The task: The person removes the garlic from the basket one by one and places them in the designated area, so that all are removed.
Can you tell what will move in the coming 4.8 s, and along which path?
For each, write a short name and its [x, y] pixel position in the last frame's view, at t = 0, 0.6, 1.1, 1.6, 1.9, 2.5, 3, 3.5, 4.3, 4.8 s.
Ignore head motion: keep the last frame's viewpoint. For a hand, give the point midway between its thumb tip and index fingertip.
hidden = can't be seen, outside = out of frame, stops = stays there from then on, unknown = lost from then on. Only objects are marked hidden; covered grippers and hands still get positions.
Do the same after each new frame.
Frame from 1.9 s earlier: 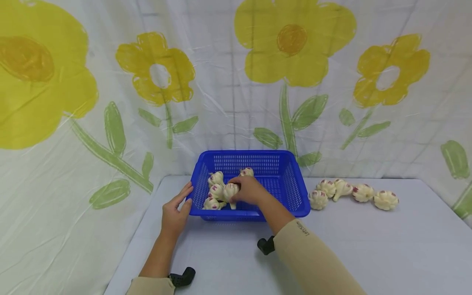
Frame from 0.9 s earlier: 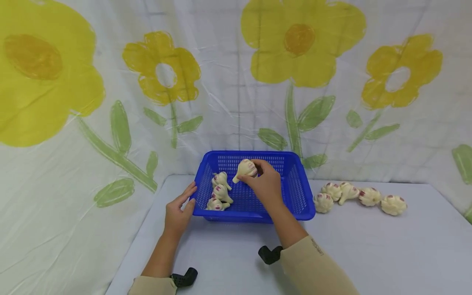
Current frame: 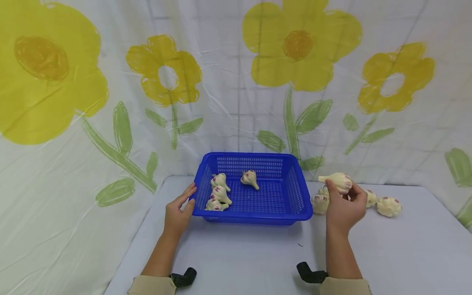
white garlic bulb with purple streaks: [339, 182] [356, 204] [348, 207] [345, 207] [343, 206] [341, 205] [342, 206] [342, 207] stops
right hand: [335, 180] [352, 203] [346, 205] [342, 205] [341, 203] [340, 202] [341, 201] [341, 202] [349, 199] [332, 185]

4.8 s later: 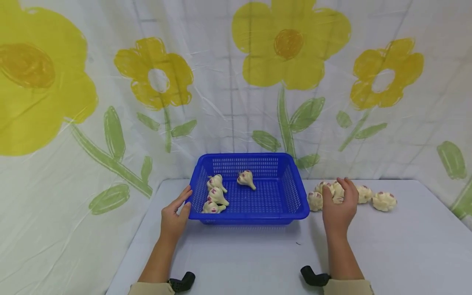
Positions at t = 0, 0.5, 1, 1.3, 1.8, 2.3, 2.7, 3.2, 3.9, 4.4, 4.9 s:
white garlic bulb with purple streaks: [211, 208] [211, 208] [211, 208] [211, 208] [211, 208] [210, 207] [212, 207] [212, 203] [210, 199] [208, 195] [209, 191]
right hand: [328, 183] [281, 187] [248, 191] [225, 193] [204, 204] [206, 208] [209, 207] [207, 206] [205, 202] [203, 197] [204, 194]

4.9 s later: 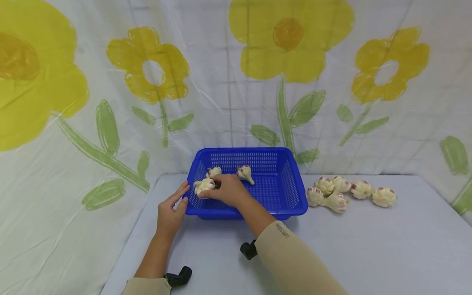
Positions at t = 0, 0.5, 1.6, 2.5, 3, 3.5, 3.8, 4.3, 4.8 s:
white garlic bulb with purple streaks: [206, 188] [206, 186] [211, 178] [260, 181] [281, 175] [325, 169] [349, 175] [370, 194] [363, 199]
right hand: [201, 190] [202, 188] [210, 179] [258, 180] [281, 175] [324, 168] [348, 172] [369, 190] [363, 197]

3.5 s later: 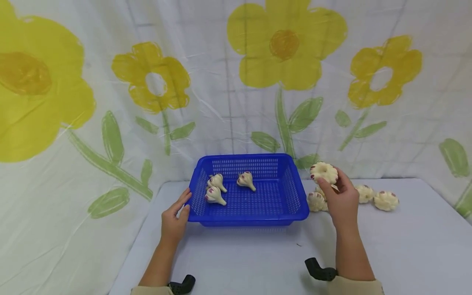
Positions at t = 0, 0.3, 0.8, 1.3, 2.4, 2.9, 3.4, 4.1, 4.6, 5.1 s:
white garlic bulb with purple streaks: [324, 173] [349, 179] [371, 196] [365, 202] [357, 203] stops
right hand: [324, 172] [348, 176] [370, 193] [364, 200] [359, 199] [361, 196] [352, 187] [285, 181] [256, 184] [220, 187]

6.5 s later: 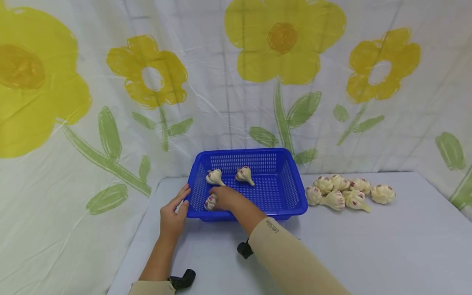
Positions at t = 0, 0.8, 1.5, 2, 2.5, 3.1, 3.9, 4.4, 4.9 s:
white garlic bulb with purple streaks: [211, 202] [212, 203] [212, 197] [212, 186] [213, 178] [215, 173] [253, 166] [284, 174] [307, 172]
right hand: [207, 201] [209, 202] [210, 200] [207, 188] [207, 179] [210, 172] [248, 166] [279, 173] [304, 170]

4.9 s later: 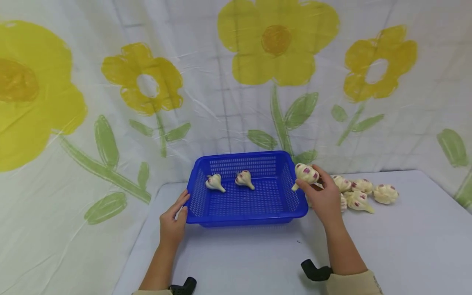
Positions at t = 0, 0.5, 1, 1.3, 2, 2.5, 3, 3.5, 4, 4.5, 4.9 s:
white garlic bulb with purple streaks: [307, 174] [378, 186] [396, 203] [393, 205] [391, 208] [389, 208] [390, 208] [388, 206] [389, 207] [388, 207] [385, 203]
right hand: [304, 172] [373, 182] [394, 199] [392, 202] [390, 202] [389, 202] [389, 201] [390, 201] [390, 201] [391, 199] [386, 189]

